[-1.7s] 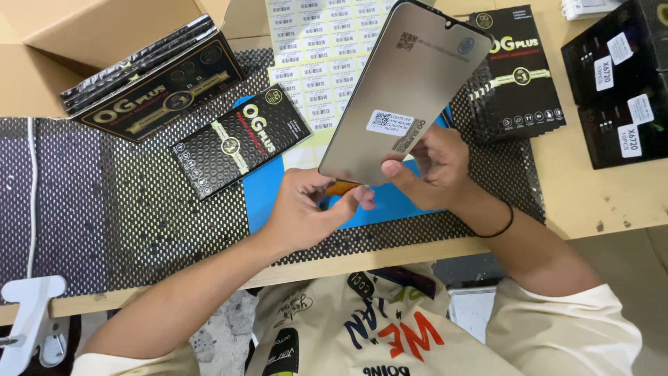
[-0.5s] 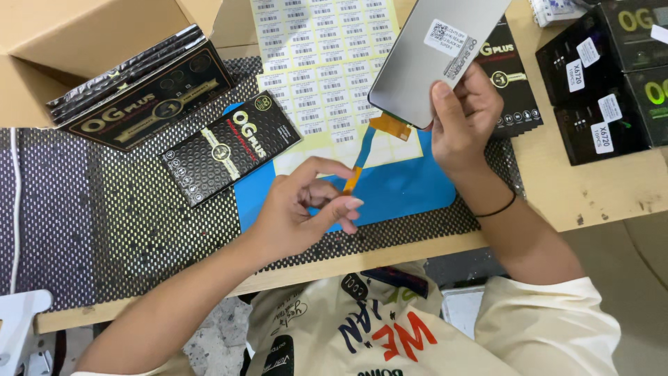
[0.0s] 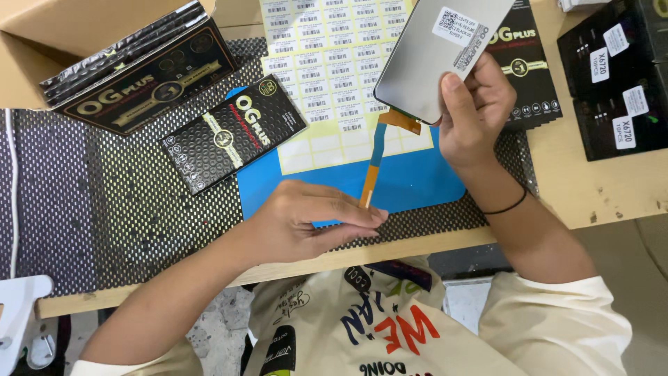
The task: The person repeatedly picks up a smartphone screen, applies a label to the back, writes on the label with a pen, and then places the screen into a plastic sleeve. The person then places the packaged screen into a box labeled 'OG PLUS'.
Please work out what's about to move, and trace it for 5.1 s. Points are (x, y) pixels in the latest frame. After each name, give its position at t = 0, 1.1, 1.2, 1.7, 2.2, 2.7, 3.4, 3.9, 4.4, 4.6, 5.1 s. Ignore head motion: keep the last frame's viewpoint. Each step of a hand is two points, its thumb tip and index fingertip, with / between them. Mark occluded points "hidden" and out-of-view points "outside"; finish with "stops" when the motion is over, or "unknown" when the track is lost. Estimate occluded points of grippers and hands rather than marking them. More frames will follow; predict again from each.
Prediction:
phone screen with silver back and orange flex cable: (440, 50) (334, 150) (336, 149) (344, 106) (315, 103) (303, 107) (295, 106) stops
left hand: (370, 238)/(380, 220) (354, 182)/(355, 178) (354, 183)/(354, 177) (358, 178)/(358, 157) (304, 131)/(314, 122) (294, 122)/(302, 113) (286, 120)/(296, 110) (284, 119)/(294, 111) (282, 118)/(293, 111) (281, 118)/(293, 109) (280, 117)/(293, 106)
right hand: (450, 76)/(441, 69) (364, 145)/(340, 153) (362, 146)/(336, 157) (373, 136)/(349, 127) (360, 142)/(343, 133) (383, 110)/(377, 112) (352, 117)/(343, 119) (352, 112)/(339, 117) (346, 111)/(345, 117) stops

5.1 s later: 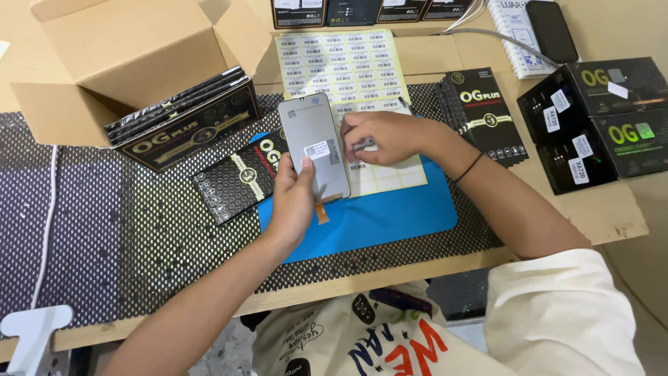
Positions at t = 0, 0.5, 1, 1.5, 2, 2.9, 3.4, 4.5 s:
phone screen with silver back and orange flex cable: (314, 148) (316, 147) (334, 156) (363, 177) (365, 180) (349, 193) (341, 182) (347, 186)
small white barcode label: hidden (364, 168) (392, 142) (377, 168) (369, 171) (350, 183) (344, 171) (342, 178)
clear and black pen: (406, 106) (406, 106) (406, 106) (406, 106) (406, 106) (406, 106) (424, 124) (416, 170)
left hand: (307, 157)/(315, 149) (309, 157)/(316, 150) (331, 166)/(331, 159) (362, 192)/(361, 186) (366, 201)/(361, 200) (346, 168)/(357, 169) (332, 167)/(340, 146) (352, 186)/(339, 167)
right hand: (357, 156)/(353, 158) (363, 170)/(359, 165) (388, 147)/(385, 134) (382, 165)/(371, 165) (374, 170)/(377, 152) (363, 181)/(358, 143) (417, 145)/(429, 142) (362, 163)/(379, 172)

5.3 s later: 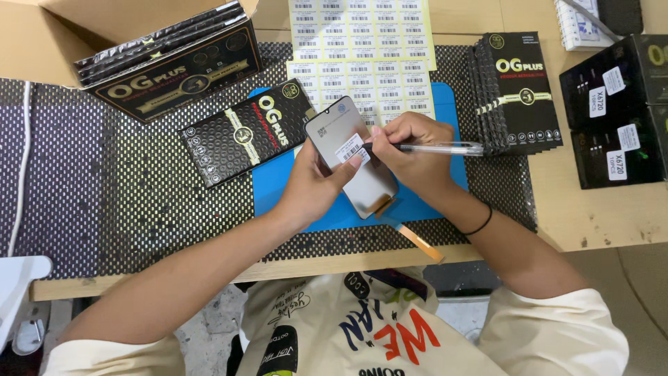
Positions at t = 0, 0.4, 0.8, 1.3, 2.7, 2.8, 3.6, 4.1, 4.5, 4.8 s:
phone screen with silver back and orange flex cable: (352, 157) (352, 157) (353, 158) (353, 157) (357, 162) (361, 166) (421, 87) (422, 77) (394, 82) (396, 80)
black OG Plus bubble sleeve: (249, 133) (249, 133) (249, 133) (249, 133) (249, 133) (249, 133) (279, 136) (313, 148) (294, 144) (300, 145)
small white barcode label: (348, 147) (348, 146) (349, 148) (349, 147) (356, 149) (360, 154) (432, 74) (435, 69) (397, 86) (400, 86)
clear and black pen: (426, 148) (425, 149) (425, 152) (428, 149) (425, 92) stops
left hand: (358, 157)/(349, 132) (357, 157)/(348, 132) (358, 156)/(348, 132) (358, 156)/(349, 132) (362, 160)/(342, 112) (368, 164)/(350, 105) (330, 163)/(292, 81) (373, 172)/(341, 84) (350, 158)/(332, 75) (359, 164)/(333, 79)
right hand: (373, 127)/(388, 148) (375, 127)/(390, 148) (377, 126)/(390, 148) (380, 125)/(393, 147) (394, 141)/(395, 78) (376, 151)/(383, 79) (450, 76)/(477, 33) (455, 70)/(494, 42) (415, 97)/(445, 54) (421, 95)/(452, 53)

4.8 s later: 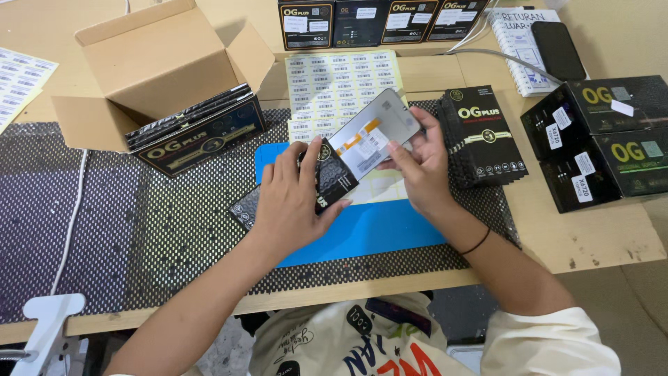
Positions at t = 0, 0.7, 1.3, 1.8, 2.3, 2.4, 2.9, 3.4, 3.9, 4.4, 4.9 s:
black OG Plus bubble sleeve: (294, 188) (296, 186) (254, 117) (193, 102) (182, 120) (182, 120) hidden hidden hidden hidden hidden
black OG Plus bubble sleeve: hidden (485, 131) (485, 131) (485, 131) (485, 131) (485, 131) (464, 106) (327, 197) (300, 181) (288, 169) (243, 179)
black phone screen with OG Plus film: hidden hidden hidden hidden hidden hidden hidden hidden hidden (383, 137) (380, 173)
clear OG Plus protective film: hidden hidden hidden hidden hidden hidden hidden hidden hidden (383, 137) (380, 173)
left hand: (346, 202)/(317, 136) (346, 202)/(318, 139) (219, 127)/(235, 107) (190, 101)/(203, 84) (266, 125)/(255, 101) (290, 148)/(284, 129) (329, 177)/(329, 159) (362, 224)/(308, 148) (346, 194)/(353, 165) (331, 185)/(326, 132) (352, 205)/(364, 183)
right hand: (393, 143)/(414, 110) (350, 190)/(350, 166) (372, 167)/(365, 143) (364, 175)/(354, 162) (374, 162)/(370, 146) (398, 139)/(409, 108) (441, 116)/(454, 104) (344, 225)/(336, 195) (369, 184)/(358, 178) (428, 127)/(410, 139) (412, 122)/(400, 148)

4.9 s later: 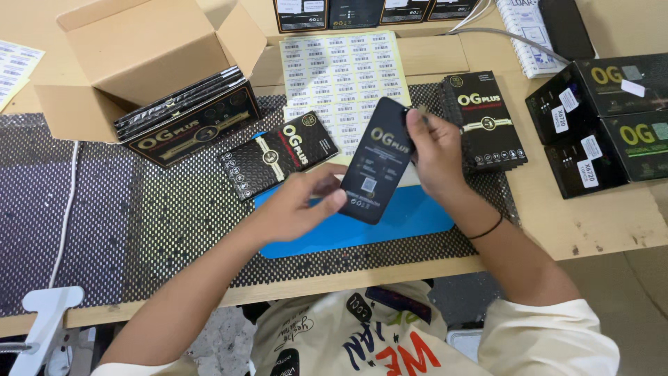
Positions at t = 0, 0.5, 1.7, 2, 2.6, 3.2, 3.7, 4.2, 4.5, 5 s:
black phone screen with OG Plus film: (378, 161) (364, 159) (277, 93) (296, 91) (316, 103) (310, 104) (304, 100) (297, 97) (296, 93) (328, 133)
clear OG Plus protective film: (378, 161) (364, 159) (360, 166) (374, 168) (373, 171) (373, 168) (369, 166) (367, 167) (362, 166) (360, 142)
left hand: (348, 195)/(361, 171) (357, 210)/(359, 175) (310, 159)/(274, 127) (324, 167)/(290, 127) (320, 174)/(298, 137) (322, 173)/(296, 134) (318, 168)/(291, 132) (310, 161)/(284, 125) (314, 163)/(284, 125) (319, 160)/(326, 149)
right hand: (411, 107)/(399, 134) (404, 119)/(404, 110) (416, 162)/(418, 155) (445, 143)/(448, 143) (442, 154)/(446, 140) (442, 156)/(440, 150) (436, 160)/(435, 152) (434, 164)/(434, 158) (430, 168)/(431, 158) (419, 131)/(422, 134)

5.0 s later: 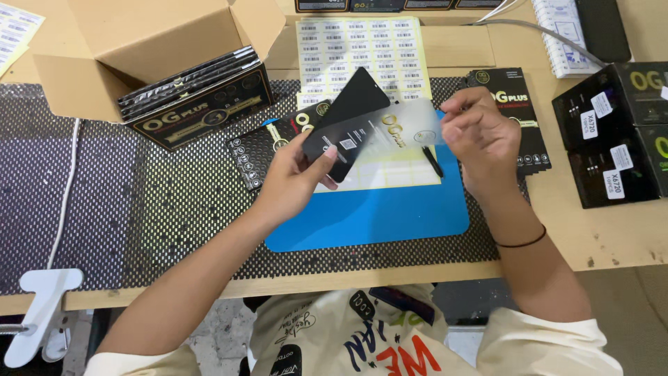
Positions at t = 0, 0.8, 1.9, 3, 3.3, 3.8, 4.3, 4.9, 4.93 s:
black phone screen with OG Plus film: (344, 123) (374, 173) (376, 168) (367, 93) (364, 106) (361, 120) (364, 112) (381, 132) (384, 134)
clear OG Plus protective film: (378, 135) (378, 155) (377, 152) (381, 157) (383, 144) (364, 121) (364, 112) (381, 132) (384, 134)
left hand: (333, 152)/(340, 141) (328, 157)/(344, 174) (322, 152)/(348, 167) (333, 166)/(335, 144) (341, 168)/(343, 144) (343, 164)/(347, 140) (333, 149)/(338, 124) (343, 163)/(351, 132) (343, 164)/(350, 133)
right hand: (443, 128)/(445, 131) (443, 122)/(438, 126) (450, 118)/(446, 122) (469, 141)/(463, 137) (473, 127)/(466, 128) (495, 88)/(479, 92) (362, 174)/(344, 160) (430, 125)/(451, 64) (434, 124)/(456, 61)

